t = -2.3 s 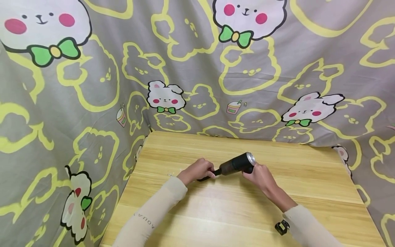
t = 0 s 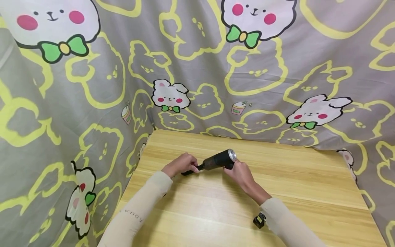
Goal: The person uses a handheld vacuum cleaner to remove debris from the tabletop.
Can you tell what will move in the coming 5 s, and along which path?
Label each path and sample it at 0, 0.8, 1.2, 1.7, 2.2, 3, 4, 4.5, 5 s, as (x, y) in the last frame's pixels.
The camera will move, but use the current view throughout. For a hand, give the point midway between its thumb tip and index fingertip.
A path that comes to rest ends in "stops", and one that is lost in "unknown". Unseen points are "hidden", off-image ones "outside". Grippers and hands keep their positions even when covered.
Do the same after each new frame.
black handheld vacuum cleaner: (218, 161) (213, 163) (212, 163) (209, 161) (207, 159) (207, 154) (213, 150) (216, 150) (221, 153)
left hand: (198, 172) (194, 175) (193, 175) (190, 171) (188, 169) (190, 165) (196, 161) (199, 160) (203, 163)
right hand: (229, 170) (224, 173) (223, 173) (220, 171) (217, 169) (220, 162) (226, 158) (229, 157) (234, 161)

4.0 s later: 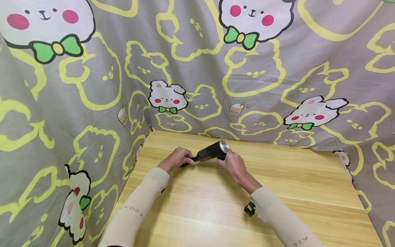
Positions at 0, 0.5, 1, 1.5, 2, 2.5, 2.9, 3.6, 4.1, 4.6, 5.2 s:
black handheld vacuum cleaner: (211, 152) (214, 151) (219, 154) (224, 158) (231, 157) (231, 153) (231, 150) (231, 149) (234, 158) (238, 168) (245, 182)
left hand: (194, 163) (197, 161) (201, 165) (205, 167) (209, 162) (207, 154) (209, 150) (209, 152) (209, 160) (210, 171) (214, 181)
right hand: (224, 159) (227, 159) (232, 162) (235, 169) (239, 171) (235, 167) (235, 164) (237, 163) (242, 173) (249, 185) (255, 202)

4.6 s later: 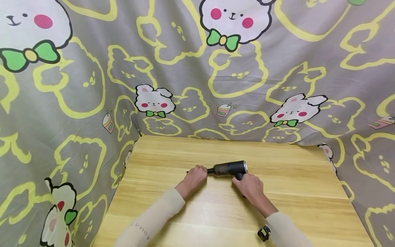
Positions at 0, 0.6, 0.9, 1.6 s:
black handheld vacuum cleaner: (228, 168) (236, 182) (236, 182) (237, 175)
left hand: (201, 172) (205, 182) (207, 181) (209, 173)
right hand: (240, 184) (246, 201) (246, 202) (246, 194)

